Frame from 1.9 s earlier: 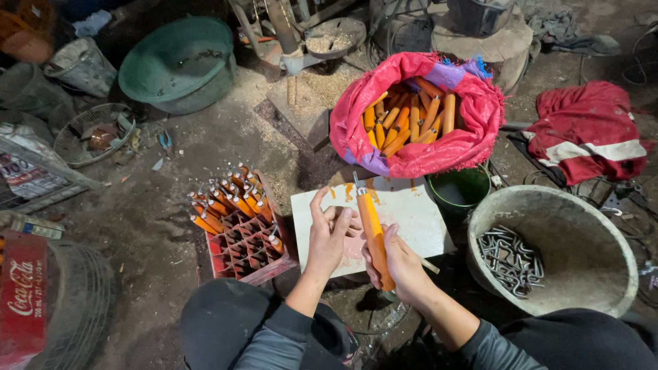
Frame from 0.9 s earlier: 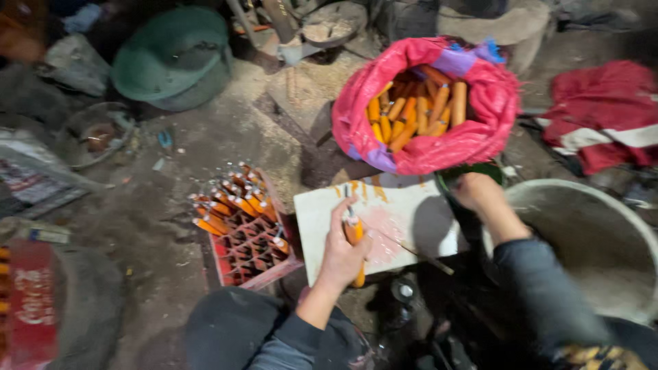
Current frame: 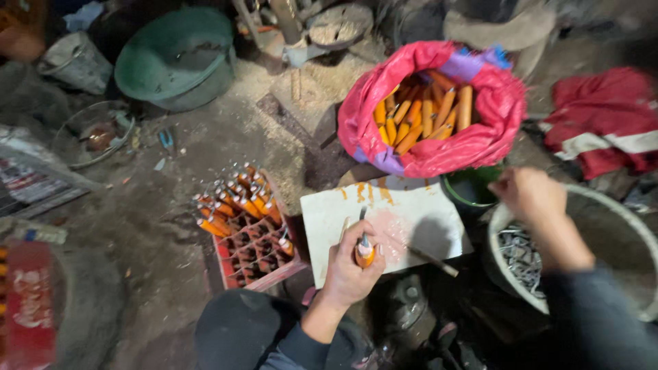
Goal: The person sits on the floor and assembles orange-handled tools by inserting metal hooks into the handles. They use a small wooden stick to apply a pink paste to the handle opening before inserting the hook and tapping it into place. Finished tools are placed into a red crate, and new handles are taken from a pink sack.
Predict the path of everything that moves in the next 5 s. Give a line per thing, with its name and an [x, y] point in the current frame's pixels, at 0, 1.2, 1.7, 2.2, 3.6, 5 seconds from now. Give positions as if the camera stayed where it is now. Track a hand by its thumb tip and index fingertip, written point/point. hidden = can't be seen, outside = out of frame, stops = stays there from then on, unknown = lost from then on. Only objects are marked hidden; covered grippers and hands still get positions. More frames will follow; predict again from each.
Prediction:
orange-handled tool with metal hook: [364, 253] [374, 272] [372, 266] [374, 268] [380, 272] [376, 267]
left hand: [380, 247]/[369, 228] [392, 274]/[380, 240] [389, 271]/[376, 235] [390, 272]/[376, 236] [394, 279]/[386, 241] [391, 272]/[380, 236]
right hand: [489, 189]/[502, 185] [392, 295]/[387, 267] [385, 300]/[383, 270] [386, 297]/[387, 267] [390, 284]/[386, 267] [387, 292]/[390, 255]

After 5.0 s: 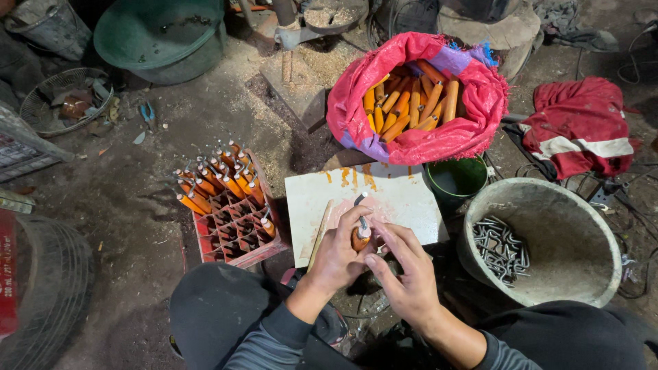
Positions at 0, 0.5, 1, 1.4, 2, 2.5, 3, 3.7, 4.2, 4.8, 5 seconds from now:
orange-handled tool with metal hook: [360, 237] [361, 237] [361, 238] [361, 238] [365, 241] [364, 240] [328, 219] [327, 215] [331, 214] [335, 219] [345, 222]
left hand: [375, 243]/[365, 207] [378, 245]/[365, 206] [375, 247]/[366, 206] [376, 248]/[368, 206] [378, 251]/[370, 210] [376, 248]/[372, 207] [342, 215]/[329, 192] [339, 215]/[326, 191] [343, 213]/[331, 189] [349, 219]/[335, 192] [358, 224]/[343, 194]
right hand: [370, 258]/[375, 223] [368, 254]/[374, 225] [369, 253]/[370, 226] [372, 254]/[368, 226] [374, 251]/[369, 227] [368, 248]/[362, 228] [370, 255]/[366, 239] [367, 245]/[360, 239] [372, 245]/[366, 236] [380, 217]/[366, 212] [386, 218]/[364, 210]

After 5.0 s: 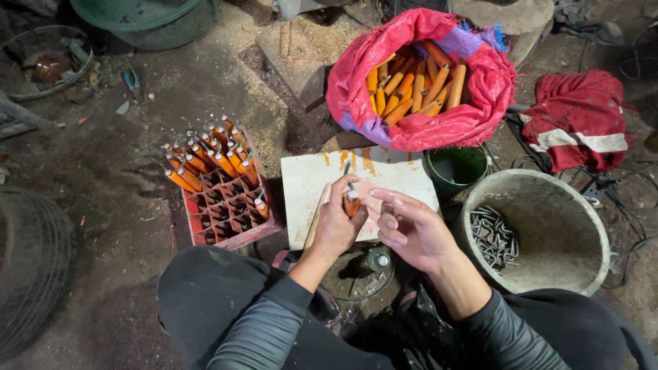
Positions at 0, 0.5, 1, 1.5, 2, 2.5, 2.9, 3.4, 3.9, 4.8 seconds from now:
orange-handled tool with metal hook: [352, 205] [359, 211] [355, 209] [355, 209] [359, 212] stops
left hand: [365, 207]/[352, 176] [372, 211]/[362, 180] [372, 209]/[358, 178] [371, 212]/[358, 180] [369, 215]/[360, 181] [374, 216]/[361, 181] [374, 219]/[364, 183] stops
right hand: [398, 202]/[375, 193] [389, 205]/[371, 201] [374, 223]/[365, 198] [377, 216]/[386, 213] [366, 230]/[368, 197] [357, 239]/[370, 196] [363, 233]/[365, 199] [363, 233]/[371, 196] [366, 229]/[370, 203] [366, 232]/[372, 198]

